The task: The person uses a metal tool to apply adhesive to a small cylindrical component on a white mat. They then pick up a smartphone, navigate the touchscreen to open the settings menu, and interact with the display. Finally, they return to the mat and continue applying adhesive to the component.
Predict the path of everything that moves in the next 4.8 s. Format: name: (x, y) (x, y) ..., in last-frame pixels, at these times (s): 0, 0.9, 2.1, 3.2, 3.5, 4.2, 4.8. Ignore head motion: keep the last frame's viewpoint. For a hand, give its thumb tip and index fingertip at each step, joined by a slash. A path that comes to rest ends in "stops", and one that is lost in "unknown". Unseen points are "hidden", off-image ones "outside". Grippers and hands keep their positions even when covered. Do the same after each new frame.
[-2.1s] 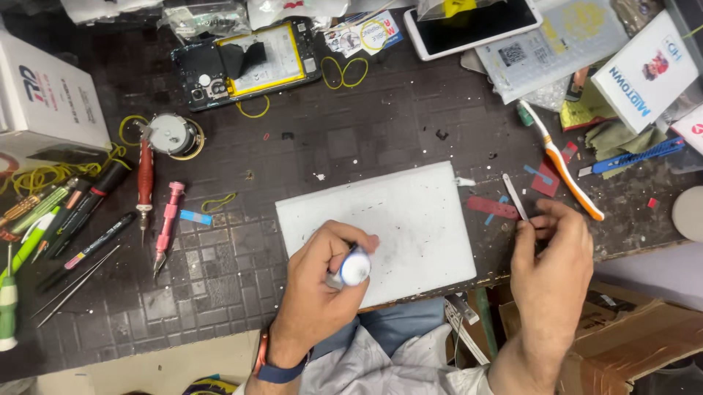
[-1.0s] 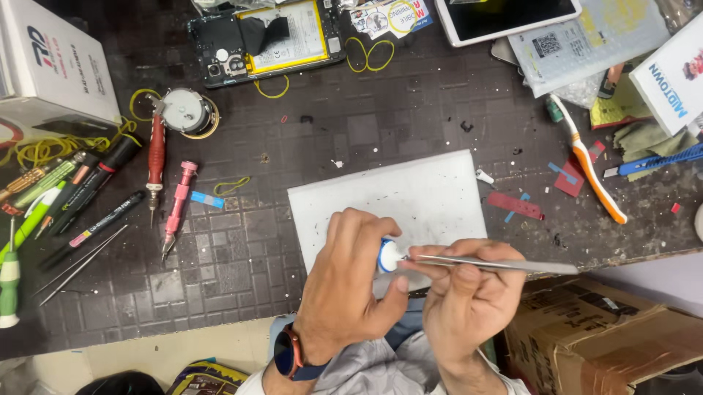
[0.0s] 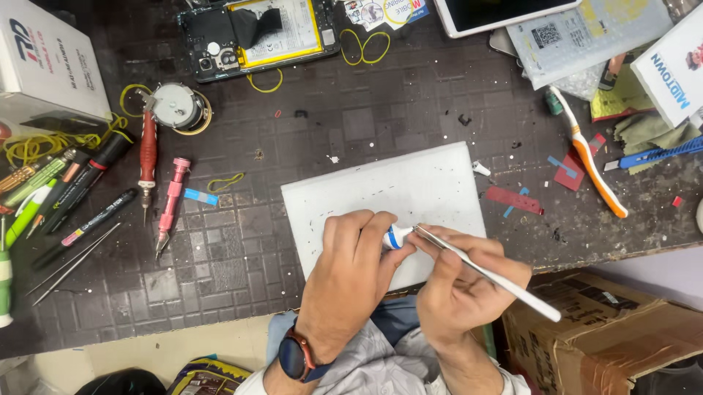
slim metal scalpel tool: (489, 273) (474, 254) (412, 209) (427, 244) (442, 233) (442, 239) (437, 233)
left hand: (409, 253)/(387, 216) (405, 253)/(390, 220) (401, 259)/(394, 226) (408, 266)/(405, 216) (413, 256)/(405, 217) (411, 251)/(404, 216) (409, 252)/(396, 216)
right hand: (450, 247)/(480, 250) (455, 248)/(449, 235) (422, 228)/(421, 226) (424, 252)/(425, 239) (433, 241)/(432, 225) (422, 236)/(423, 224) (422, 234)/(423, 225)

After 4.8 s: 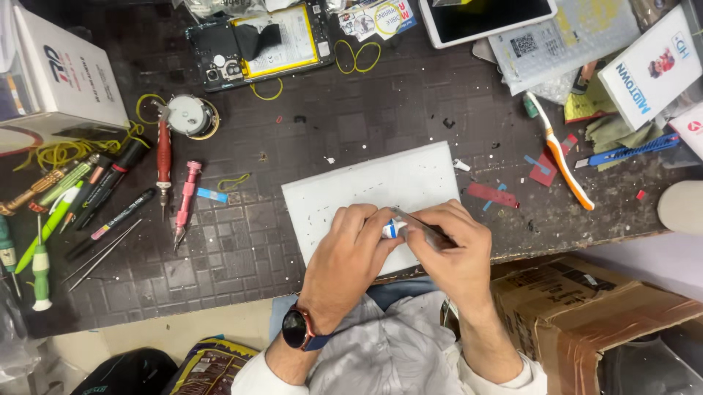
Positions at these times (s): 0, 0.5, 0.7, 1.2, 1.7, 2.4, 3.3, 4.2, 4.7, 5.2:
small white glue bottle with blue band: (389, 229) (390, 229) (388, 228) (390, 228) (390, 229) (383, 231) (383, 233) (374, 233) (356, 241) (358, 243)
slim metal scalpel tool: (425, 227) (424, 225) (438, 227) (404, 238) (401, 235) hidden (439, 220) (470, 209) (454, 232) (443, 239)
left hand: (400, 243)/(388, 212) (399, 244)/(391, 209) (399, 242)/(392, 207) (400, 244)/(391, 206) (399, 244)/(393, 207) (400, 242)/(388, 211) (402, 245)/(386, 215) (387, 241)/(378, 196) (364, 236)/(371, 229) (368, 240)/(372, 231)
right hand: (412, 228)/(413, 219) (415, 229)/(414, 220) (419, 226)/(424, 216) (409, 238)/(412, 220) (408, 237)/(414, 224) (453, 230)/(448, 232) (411, 230)/(410, 228) (456, 222)/(446, 216) (442, 233)/(453, 221) (417, 241)/(440, 229)

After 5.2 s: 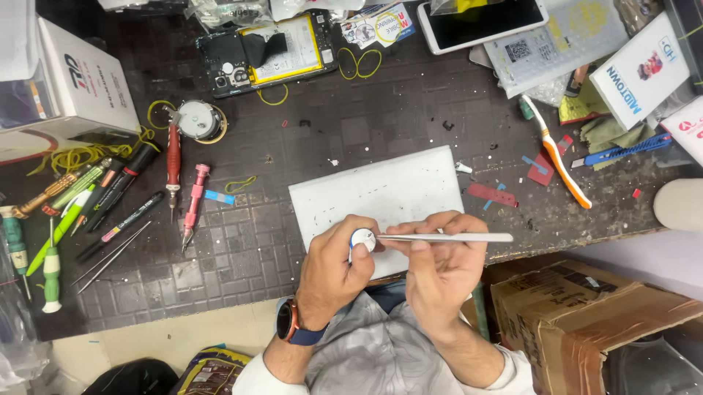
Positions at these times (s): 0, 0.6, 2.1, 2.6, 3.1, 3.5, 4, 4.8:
small white glue bottle with blue band: (361, 241) (366, 242) (367, 242) (367, 240) (368, 241) (370, 241) (376, 248) (388, 248)
slim metal scalpel tool: (445, 237) (452, 251) (445, 261) (445, 257) (449, 251) (456, 249) (441, 242) (423, 233)
left hand: (371, 238)/(375, 230) (373, 239)/(376, 227) (380, 239)/(376, 232) (380, 240)/(375, 229) (385, 240)/(377, 230) (386, 242)/(377, 231) (396, 253)/(383, 231) (407, 253)/(392, 231)
right hand: (419, 239)/(442, 226) (418, 243)/(429, 238) (417, 260)/(428, 245) (421, 260)/(416, 253) (427, 257)/(429, 243) (451, 255)/(428, 244) (424, 243)/(427, 235) (417, 250)/(424, 232)

